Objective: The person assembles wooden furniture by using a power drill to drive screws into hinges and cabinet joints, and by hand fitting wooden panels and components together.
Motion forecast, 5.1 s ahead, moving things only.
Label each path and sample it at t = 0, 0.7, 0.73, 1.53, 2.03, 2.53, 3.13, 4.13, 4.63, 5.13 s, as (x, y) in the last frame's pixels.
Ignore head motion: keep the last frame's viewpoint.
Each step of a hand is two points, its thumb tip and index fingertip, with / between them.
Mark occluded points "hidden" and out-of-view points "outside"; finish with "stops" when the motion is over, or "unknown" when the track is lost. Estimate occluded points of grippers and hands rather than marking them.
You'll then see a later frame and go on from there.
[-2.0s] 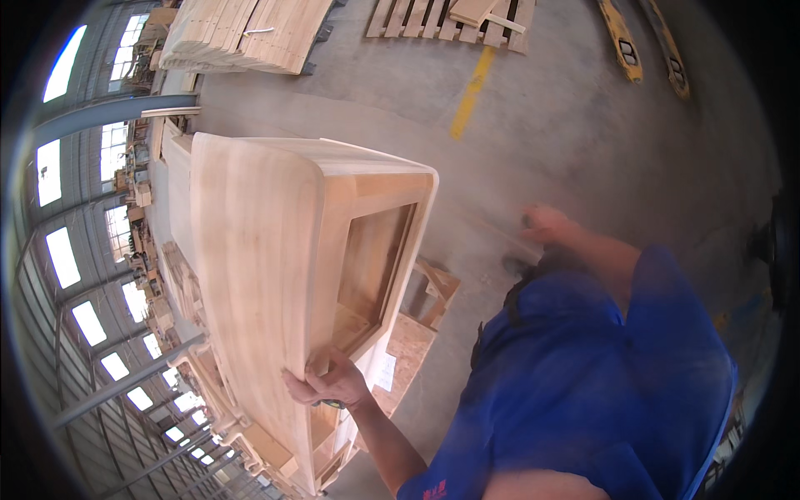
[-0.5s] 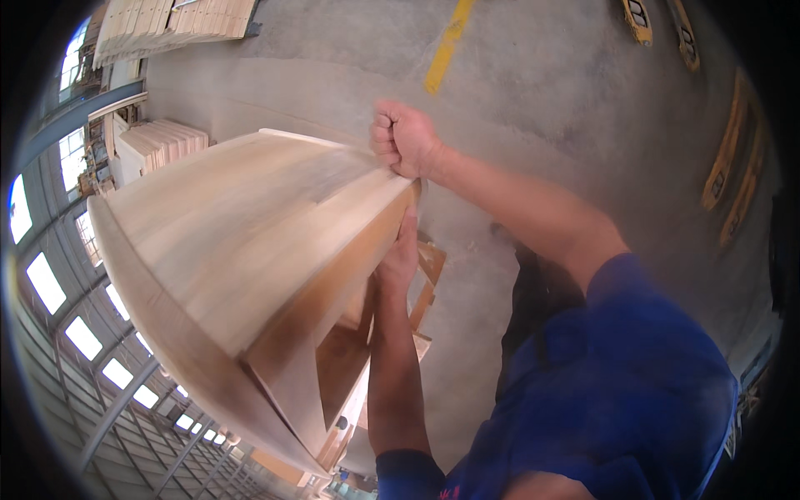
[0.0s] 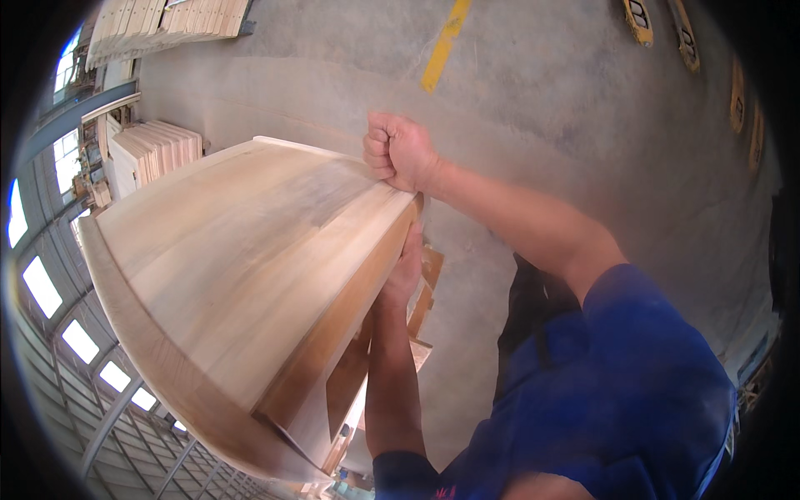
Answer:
teal cordless drill: hidden (338, 432) (338, 432) (338, 432) (338, 432) (338, 432) (322, 419) hidden hidden hidden
left hand: (417, 224)/(393, 207) (422, 228)/(398, 209) (422, 228)/(397, 210) (428, 349)/(395, 352) (452, 365)/(430, 372) (405, 383)/(394, 385) (399, 397)/(395, 392) (282, 476)/(279, 473) (283, 448)/(283, 445) (280, 459)/(278, 458)
right hand: (372, 122)/(393, 136) (426, 165)/(438, 174) (428, 177)/(437, 178) (393, 213)/(372, 173) (391, 176)/(371, 122) (445, 253)/(430, 229) (332, 407)/(309, 393) (337, 375)/(330, 368) (343, 377)/(331, 381) (338, 378)/(327, 383)

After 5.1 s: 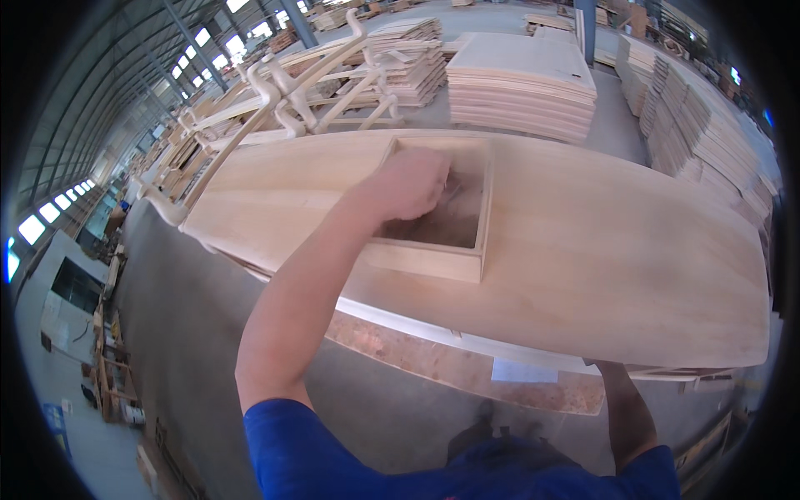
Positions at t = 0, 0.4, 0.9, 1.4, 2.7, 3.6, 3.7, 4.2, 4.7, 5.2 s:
teal cordless drill: hidden (559, 363) (584, 406) (557, 420) (647, 494) (635, 494) (634, 494) (655, 457) (667, 406) (667, 397)
small metal screw: hidden (334, 213) hidden hidden (619, 428) (641, 416) (643, 412) (690, 404) (700, 367) (706, 363)
left hand: (434, 187)/(436, 181) (370, 201)/(370, 202) (443, 210)/(433, 207) (427, 219)/(440, 207) (602, 426)/(607, 420) (638, 418)/(645, 402) (639, 428)/(640, 397) (631, 485)/(639, 461) (659, 427)/(656, 403) (663, 416)/(664, 397)
right hand: (585, 336)/(582, 321) (575, 379)/(579, 337) (585, 433)/(590, 387) (548, 451)/(558, 398) outside/(619, 477) (614, 487)/(627, 461) (614, 493)/(627, 460) (638, 483)/(669, 442) (717, 377)/(739, 364) (727, 358)/(733, 353)

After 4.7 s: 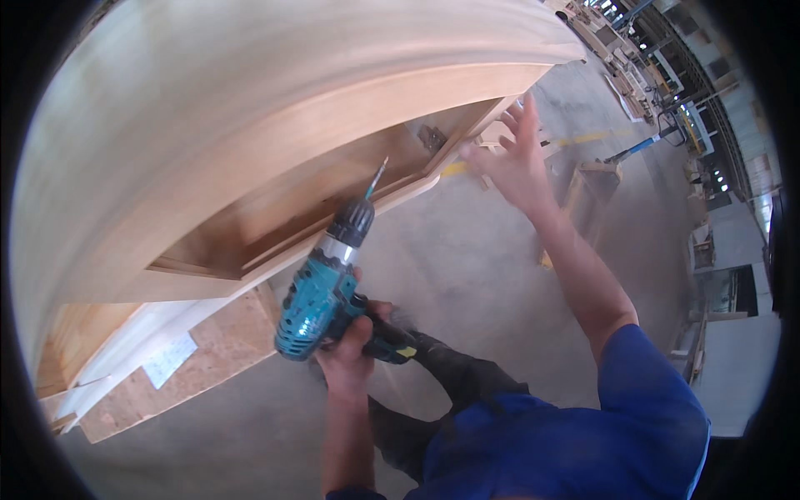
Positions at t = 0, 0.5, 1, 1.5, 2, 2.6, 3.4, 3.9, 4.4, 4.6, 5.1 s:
teal cordless drill: (322, 294) (332, 270) (333, 280) (329, 283) (330, 279) (328, 271) (328, 246) (328, 189) (352, 109) (364, 99) (373, 101)
small metal screw: (385, 162) (388, 149) (387, 157) (380, 159) (380, 158) (379, 151) (369, 139) (364, 117) hidden hidden hidden
left hand: (365, 324)/(338, 279) (371, 292)/(351, 257) (370, 303)/(352, 263) (364, 307)/(348, 273) (366, 302)/(345, 264) (364, 295)/(347, 258) (357, 269)/(345, 243) (359, 222)/(349, 198) (376, 147)/(382, 132) (388, 136)/(393, 124) (395, 136)/(400, 129)
right hand: (461, 150)/(506, 102) (460, 110)/(475, 96) (479, 86)/(521, 66) (480, 90)/(538, 78) (465, 110)/(464, 108) (475, 98)/(469, 97) (473, 98)/(468, 98) (487, 87)/(474, 91) stops

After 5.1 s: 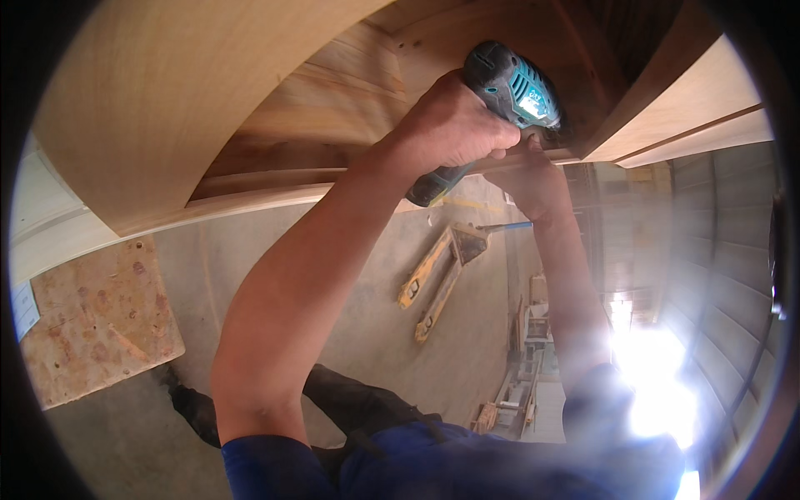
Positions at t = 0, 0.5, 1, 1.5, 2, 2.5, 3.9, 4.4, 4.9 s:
teal cordless drill: (508, 91) (514, 92) (511, 89) (521, 91) (536, 84) (536, 86) (537, 89) (538, 89) (544, 85)
left hand: (505, 133)/(505, 130) (511, 135)/(509, 131) (506, 133)/(507, 128) (522, 132)/(518, 128) (531, 124)/(522, 119) (526, 126)/(515, 124) (523, 128)/(513, 127) (520, 125)/(509, 125) (549, 132)/(529, 115)
right hand: (531, 137)/(510, 131) (530, 138)/(510, 130) (526, 137)/(510, 131) (529, 137)/(510, 133) (529, 138)/(512, 135) (527, 137)/(510, 136) (511, 147)/(507, 138) (511, 144)/(508, 137) (521, 143)/(508, 138)

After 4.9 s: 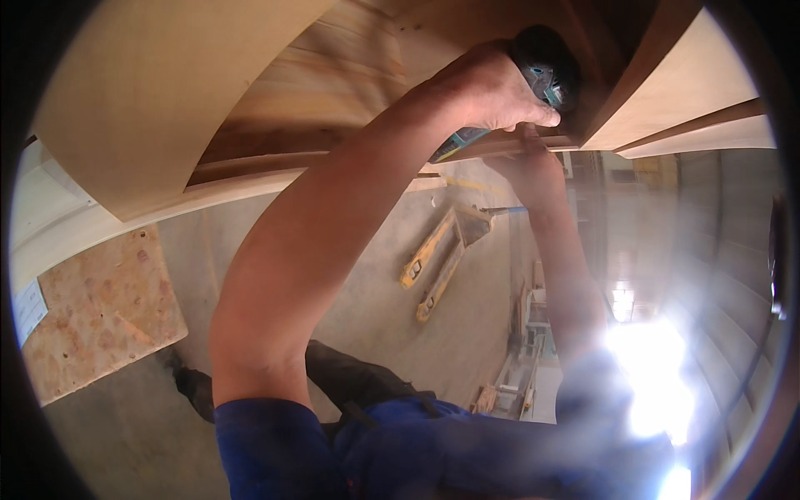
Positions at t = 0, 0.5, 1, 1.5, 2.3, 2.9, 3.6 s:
left hand: (549, 120)/(530, 103) (549, 113)/(537, 87) (543, 117)/(520, 109) (549, 113)/(532, 91) (538, 110)/(520, 102) (540, 113)/(521, 109) (538, 114)/(531, 101)

